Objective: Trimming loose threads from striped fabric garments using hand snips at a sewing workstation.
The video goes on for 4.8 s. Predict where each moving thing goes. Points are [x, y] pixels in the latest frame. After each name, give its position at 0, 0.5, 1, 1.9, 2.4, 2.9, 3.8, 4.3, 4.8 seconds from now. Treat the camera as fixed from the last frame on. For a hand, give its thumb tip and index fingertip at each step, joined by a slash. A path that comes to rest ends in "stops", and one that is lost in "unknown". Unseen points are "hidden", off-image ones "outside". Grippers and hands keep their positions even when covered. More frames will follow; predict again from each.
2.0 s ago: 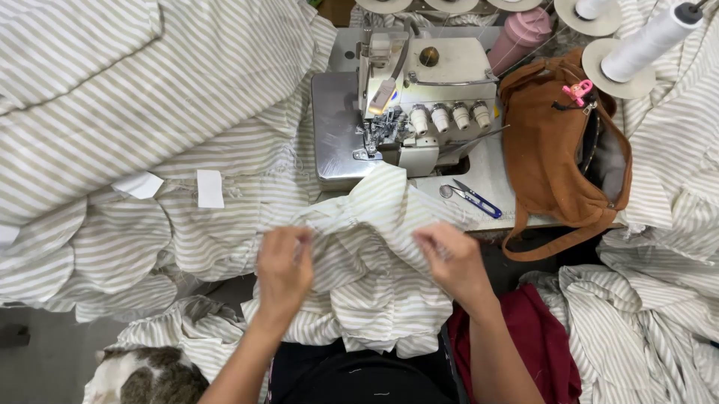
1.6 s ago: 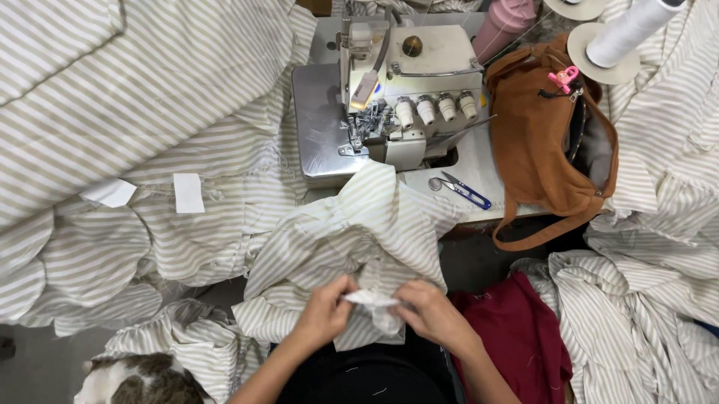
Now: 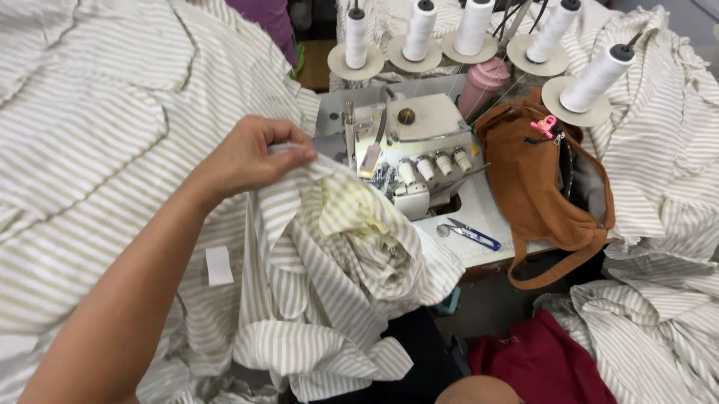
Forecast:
beige and white striped garment: [335, 269] [312, 246] [344, 271] [369, 307] [358, 324] [357, 326] [361, 321] stops
blue-handled thread snips: [472, 233] [472, 233] [472, 233] [465, 251] [406, 263] [396, 265] [402, 263] [394, 261] [396, 259]
left hand: [310, 161]/[313, 159] [298, 163]/[300, 157] [350, 199]/[353, 194] [381, 236]/[381, 226] [383, 258]/[378, 236] [381, 262]/[377, 235] [381, 260]/[375, 234] [379, 263]/[372, 237] [384, 266]/[379, 238]

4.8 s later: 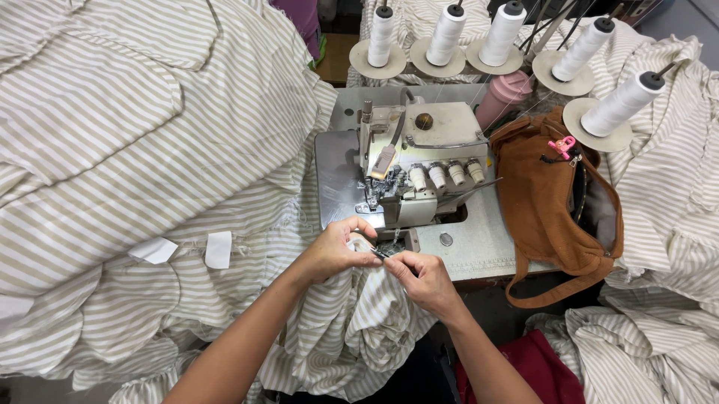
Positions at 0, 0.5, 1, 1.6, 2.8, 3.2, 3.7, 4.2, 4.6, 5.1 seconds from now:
beige and white striped garment: [351, 318] [351, 320] [351, 319] [350, 319] [351, 319] [350, 320] [351, 322] [354, 331] stops
blue-handled thread snips: [390, 259] [389, 260] [390, 261] [388, 262] [388, 265] [387, 264] [403, 263] [395, 270] stops
left hand: [379, 264]/[375, 235] [378, 263]/[376, 237] [377, 263]/[376, 238] [375, 263]/[374, 240] [372, 267]/[374, 237] [375, 267]/[375, 238] [365, 266]/[362, 255] [372, 268]/[371, 261] [378, 273]/[376, 267] [379, 273]/[377, 268]

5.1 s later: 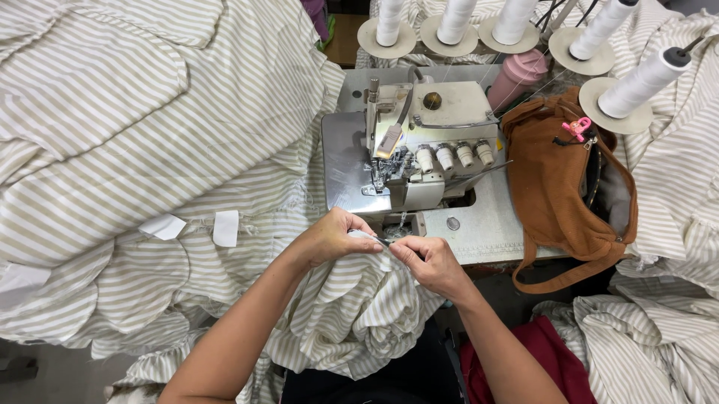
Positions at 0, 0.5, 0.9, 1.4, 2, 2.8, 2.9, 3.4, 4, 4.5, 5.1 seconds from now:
beige and white striped garment: [355, 305] [355, 305] [355, 306] [355, 304] [350, 300] [356, 292] [358, 293] [361, 288] [358, 293] stops
blue-handled thread snips: [394, 247] [390, 244] [389, 246] [389, 242] [411, 248] [432, 221] [430, 220] [429, 220] [406, 234] [400, 237] [396, 238]
left hand: [381, 249]/[379, 243] [381, 251]/[378, 245] [381, 250]/[378, 245] [380, 248]/[377, 241] [365, 237]/[362, 228] [358, 214]/[358, 214] [365, 217]/[366, 216] [375, 211]/[374, 213] [363, 205]/[365, 212] [358, 209]/[361, 216] [372, 216]/[363, 205]
right hand: [392, 244]/[383, 251] [386, 242]/[379, 252] [385, 243]/[380, 252] [385, 241]/[379, 249] [391, 253]/[394, 250] [410, 224]/[415, 224] [409, 223]/[413, 224] [421, 225]/[417, 228] [396, 232]/[388, 227] [386, 237]/[385, 226] [382, 238]/[381, 226]

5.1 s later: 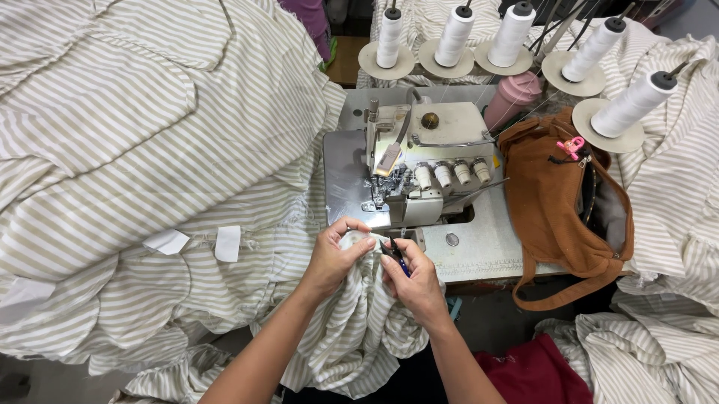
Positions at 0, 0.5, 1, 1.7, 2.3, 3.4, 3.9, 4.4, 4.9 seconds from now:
beige and white striped garment: [357, 314] [356, 313] [356, 312] [375, 301] [363, 294] [371, 312] stops
blue-handled thread snips: [398, 257] [397, 256] [395, 256] [413, 260] [396, 248] [401, 259] stops
left hand: [373, 235]/[365, 224] [376, 240]/[374, 230] [374, 240]/[371, 228] [394, 253]/[390, 246] [377, 245]/[373, 236] [389, 243]/[385, 230] [387, 246]/[384, 233] stops
right hand: [383, 257]/[382, 245] [382, 256]/[382, 245] [380, 256]/[381, 244] [402, 265]/[404, 254] [386, 248]/[388, 241] [394, 246]/[391, 244] [397, 256]/[393, 251] stops

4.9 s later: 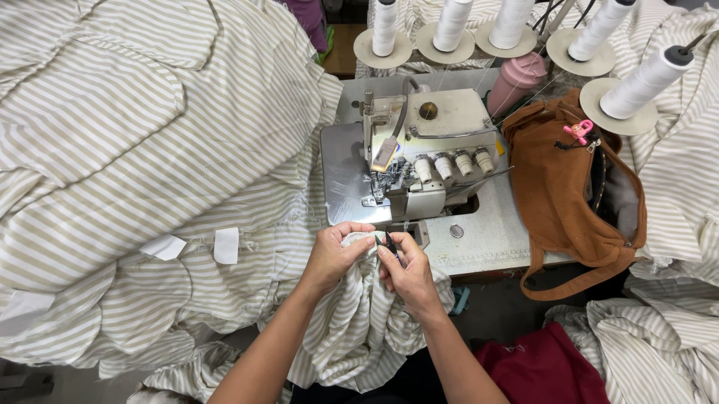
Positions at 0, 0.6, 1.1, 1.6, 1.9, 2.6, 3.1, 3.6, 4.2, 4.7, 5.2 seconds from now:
blue-handled thread snips: [392, 249] [390, 256] [389, 259] [391, 251] [392, 265] [391, 260] [389, 259] [389, 262] [390, 267] stops

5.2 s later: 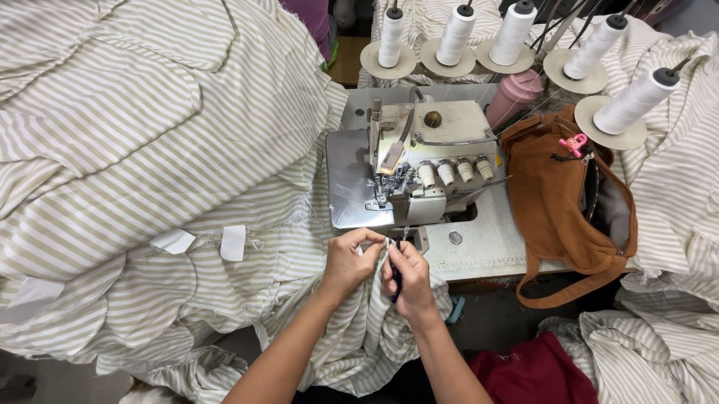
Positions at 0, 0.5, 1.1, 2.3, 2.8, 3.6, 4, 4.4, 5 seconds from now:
beige and white striped garment: [364, 319] [365, 315] [365, 315] [360, 315] [361, 315] [361, 312] [355, 315] [358, 312] [368, 298]
blue-handled thread snips: [397, 270] [403, 263] [409, 265] [395, 259] [395, 255] [411, 262] [385, 276] [389, 270] [422, 251]
left hand: [381, 243]/[384, 241] [375, 242]/[379, 228] [373, 239]/[378, 230] [368, 242]/[371, 230] [370, 241]/[374, 231] [355, 234]/[357, 235] [360, 239]/[349, 226] [366, 233]/[367, 224] [391, 208]/[380, 189]
right hand: [391, 246]/[387, 252] [396, 240]/[393, 247] [407, 241]/[404, 246] [383, 252]/[378, 251] [384, 248]/[380, 250] [403, 253]/[403, 260] [388, 267]/[380, 265] [390, 261]/[383, 255] [421, 238]/[418, 236]

